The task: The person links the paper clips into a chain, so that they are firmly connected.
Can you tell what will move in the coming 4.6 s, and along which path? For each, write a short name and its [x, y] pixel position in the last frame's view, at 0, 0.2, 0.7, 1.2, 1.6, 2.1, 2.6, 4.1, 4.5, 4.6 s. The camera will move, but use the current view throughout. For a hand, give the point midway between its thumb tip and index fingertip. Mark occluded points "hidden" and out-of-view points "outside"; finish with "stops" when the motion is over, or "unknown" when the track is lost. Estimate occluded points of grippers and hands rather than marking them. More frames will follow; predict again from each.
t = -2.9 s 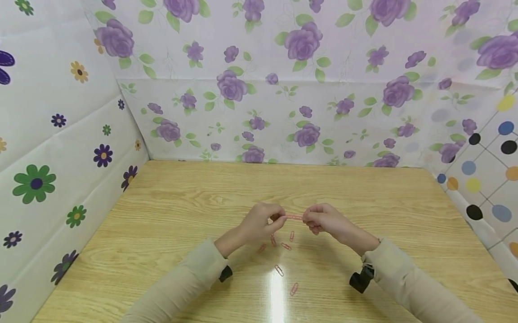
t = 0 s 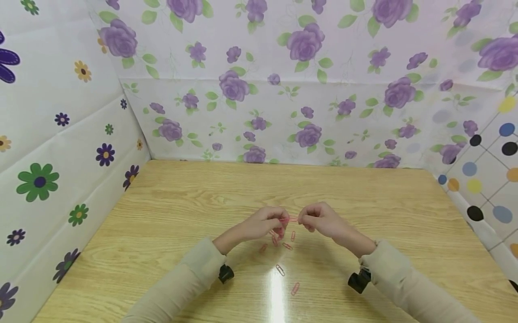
pink paper clip chain: [284, 224] [283, 223] [287, 221] [283, 219] [277, 220] [274, 219] [274, 219] [279, 221] [281, 218] [282, 218]
pink paper clip: [294, 220] [292, 221] [292, 221] [290, 219] [281, 219] [278, 218] [278, 219] hidden hidden hidden
pink paper clip: [293, 236] [293, 236] [293, 236] [293, 236] [293, 236] [294, 235] [294, 236] [298, 220] stops
right hand: [296, 219] [294, 220] [293, 221] [293, 223] [293, 226] [291, 229] [290, 231] [300, 218] [305, 217] [304, 217]

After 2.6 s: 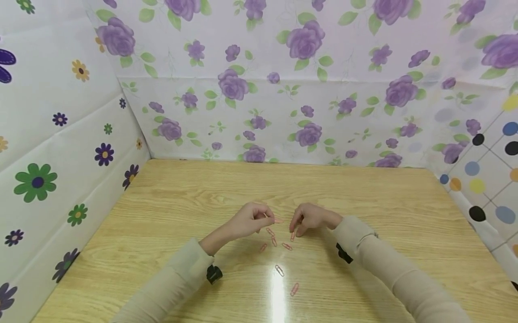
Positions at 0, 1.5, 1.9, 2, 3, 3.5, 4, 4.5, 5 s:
pink paper clip chain: [273, 220] [278, 221] [280, 219] [281, 218] [285, 216] [285, 216] [283, 218] [281, 219] [280, 222]
pink paper clip: [293, 236] [297, 220] [300, 218] [299, 217] [294, 214] [292, 215] [292, 217] stops
left hand: [271, 220] [273, 223] [275, 220] [277, 219] [282, 218] [281, 221] [273, 222] [276, 221] [280, 222]
right hand: [290, 231] [299, 218] [304, 218] [304, 218] [296, 216] [295, 216] stops

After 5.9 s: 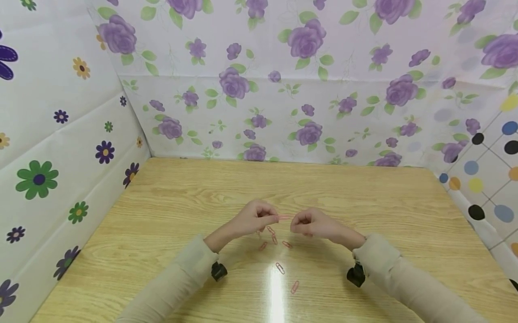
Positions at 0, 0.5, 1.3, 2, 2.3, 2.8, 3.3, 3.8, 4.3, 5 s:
pink paper clip chain: [271, 223] [257, 221] [251, 219] [253, 220] [261, 219] [266, 220] [272, 219] [273, 218] [272, 217] [265, 218]
pink paper clip: [282, 217] [269, 216] [261, 214] [264, 216] hidden hidden hidden hidden hidden hidden
pink paper clip: [287, 244] [287, 244] [287, 242] [292, 238] [294, 224] [288, 217] [284, 216] [282, 216] [281, 215] [276, 216]
left hand: [275, 219] [263, 217] [255, 216] [257, 218] [261, 220] [264, 222] [268, 220] [272, 218] [268, 219] [264, 214]
right hand: [288, 227] [283, 238] [283, 242] [287, 232] [289, 221] [290, 216] [286, 215] [285, 215] [285, 215] [278, 216]

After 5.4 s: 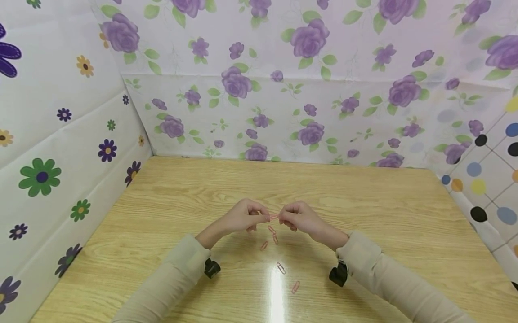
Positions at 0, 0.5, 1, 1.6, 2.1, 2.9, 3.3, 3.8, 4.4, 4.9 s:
pink paper clip chain: [266, 219] [259, 220] [251, 221] [248, 220] [250, 221] [252, 221] [259, 222] [271, 225] [275, 226] [275, 227]
pink paper clip: [275, 217] [274, 216] [266, 214] [261, 212] [263, 213] [265, 214] hidden hidden hidden hidden
pink paper clip: [275, 240] [275, 240] [275, 240] [276, 238] [279, 239] [283, 231] [289, 226] [289, 223] [284, 224] [283, 225]
left hand: [267, 218] [262, 215] [256, 214] [254, 214] [256, 215] [258, 216] [261, 220] [268, 225] stops
right hand: [277, 218] [279, 217] [276, 234] [271, 237] [274, 238] [279, 230] [284, 225] [285, 220] stops

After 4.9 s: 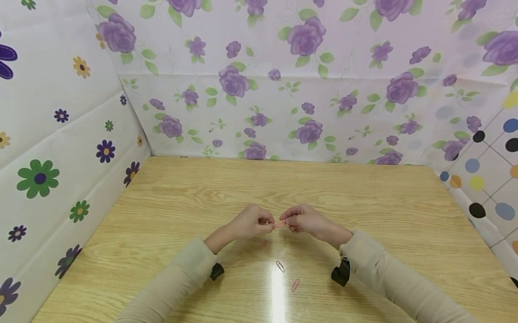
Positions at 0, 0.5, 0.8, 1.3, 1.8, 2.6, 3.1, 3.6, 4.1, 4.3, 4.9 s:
pink paper clip chain: [274, 225] [274, 225] [273, 225] [271, 225] [259, 233] [259, 230] [253, 235] stops
right hand: [280, 218] [279, 220] [279, 219] [281, 222] [282, 214] [276, 218] [275, 218] [278, 220] [290, 248] [292, 262] [294, 277]

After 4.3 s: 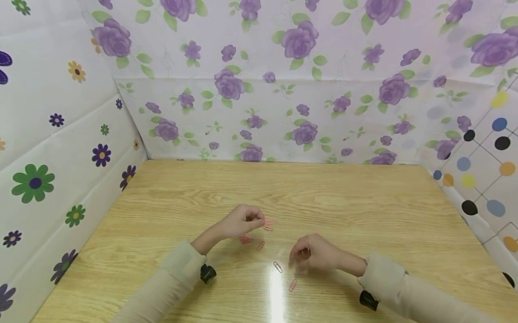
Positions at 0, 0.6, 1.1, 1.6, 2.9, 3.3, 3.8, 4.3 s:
pink paper clip: [292, 285] [292, 285] [293, 285] [294, 271] [282, 221] [279, 222] [283, 224] [277, 227]
right hand: [289, 262] [291, 277] [289, 279] [291, 265] [282, 223] [280, 223] [284, 225] [279, 228]

